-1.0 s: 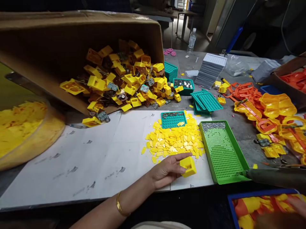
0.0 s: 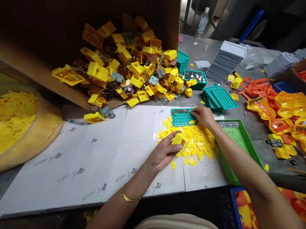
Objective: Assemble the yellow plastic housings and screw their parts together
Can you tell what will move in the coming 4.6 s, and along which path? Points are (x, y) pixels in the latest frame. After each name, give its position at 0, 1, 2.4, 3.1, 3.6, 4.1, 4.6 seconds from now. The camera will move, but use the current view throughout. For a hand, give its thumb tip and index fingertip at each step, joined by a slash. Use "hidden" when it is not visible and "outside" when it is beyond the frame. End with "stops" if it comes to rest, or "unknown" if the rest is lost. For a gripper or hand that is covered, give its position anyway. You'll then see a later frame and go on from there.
yellow plastic housing with circuit board: (180, 142) (173, 137) (170, 142) (174, 140) (177, 143) (179, 142) (184, 148)
left hand: (183, 147)/(181, 134) (176, 137)/(173, 130) (175, 138)/(172, 136) (176, 138)/(179, 134) (181, 141)/(183, 137) (178, 139)/(182, 136) (185, 150)/(183, 140)
right hand: (192, 112)/(190, 112) (181, 136)/(178, 135) (185, 136)/(184, 133) (181, 139)/(180, 140) (180, 145)/(183, 142) (184, 141)/(179, 135) (192, 155)/(190, 140)

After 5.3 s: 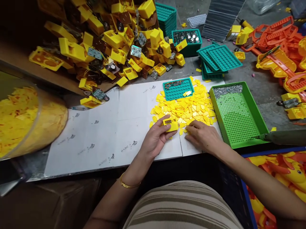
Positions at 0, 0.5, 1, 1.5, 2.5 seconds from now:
yellow plastic housing with circuit board: (171, 124) (177, 128) (181, 133) (194, 133) (214, 137)
grey electric screwdriver: (287, 137) (287, 137) (287, 137) outside outside
small yellow battery cover: hidden (186, 127) (179, 129) (197, 132) (217, 137)
left hand: (172, 126)/(170, 116) (172, 127)/(175, 121) (182, 129)/(181, 125) (196, 130)/(194, 126) (219, 136)/(216, 132)
right hand: (188, 134)/(187, 131) (189, 127)/(185, 125) (181, 131)/(179, 131) (302, 143)/(294, 127) (288, 87)/(285, 86)

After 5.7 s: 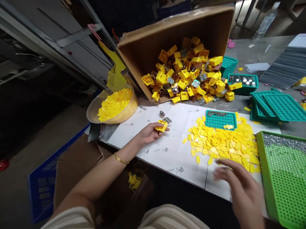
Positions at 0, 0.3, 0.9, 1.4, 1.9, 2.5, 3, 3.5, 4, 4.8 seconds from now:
yellow plastic housing with circuit board: (162, 126) (168, 147) (190, 168) (196, 171) (199, 169) (201, 171) (202, 169) (201, 170) (201, 167) (202, 168)
left hand: (164, 126)/(165, 127) (168, 147)/(180, 144) (191, 167)/(199, 165) (196, 162)/(206, 167) (199, 159)/(206, 161) (203, 162)/(208, 163) (201, 174)/(206, 162) (207, 176)/(206, 166) (207, 172)/(204, 163) (206, 176)/(205, 164)

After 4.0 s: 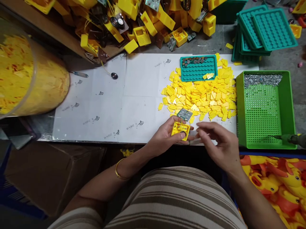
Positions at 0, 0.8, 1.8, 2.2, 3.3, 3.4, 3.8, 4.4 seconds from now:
yellow plastic housing with circuit board: (181, 131) (182, 131) (183, 142) (183, 132) (180, 126) (181, 127) (181, 128) (179, 129)
left hand: (188, 135)/(183, 127) (187, 138)/(185, 126) (193, 139)/(192, 139) (191, 130)/(190, 129) (185, 128)/(185, 120) (185, 128)/(185, 121) (181, 128)/(185, 121) (180, 130)/(182, 124)
right hand: (197, 135)/(193, 130) (190, 137)/(184, 134) (200, 129)/(197, 127) (194, 131)/(197, 126) (192, 138)/(191, 136) (193, 137)/(192, 132) (190, 140)/(182, 139) (185, 142)/(178, 138)

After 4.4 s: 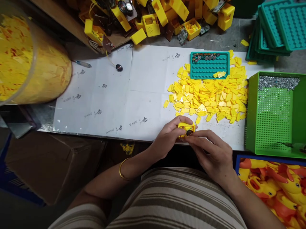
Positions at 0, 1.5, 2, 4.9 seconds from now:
yellow plastic housing with circuit board: (186, 130) (223, 133) (239, 136) (232, 130)
grey electric screwdriver: (300, 148) hidden outside outside
left hand: (187, 131)/(190, 125) (231, 133)/(226, 125) (247, 137)/(239, 129) (239, 132)/(237, 121)

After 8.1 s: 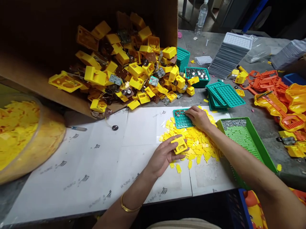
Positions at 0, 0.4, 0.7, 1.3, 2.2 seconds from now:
yellow plastic housing with circuit board: (179, 145) (175, 141) (170, 137) (168, 137) (173, 140)
left hand: (179, 143)/(181, 136) (174, 139)/(176, 132) (168, 135)/(169, 130) (172, 138)/(172, 129) (172, 138)/(173, 132)
right hand: (186, 114)/(184, 114) (187, 112)/(185, 113) (185, 115)/(184, 116) (176, 137)/(176, 139) (186, 120)/(186, 120)

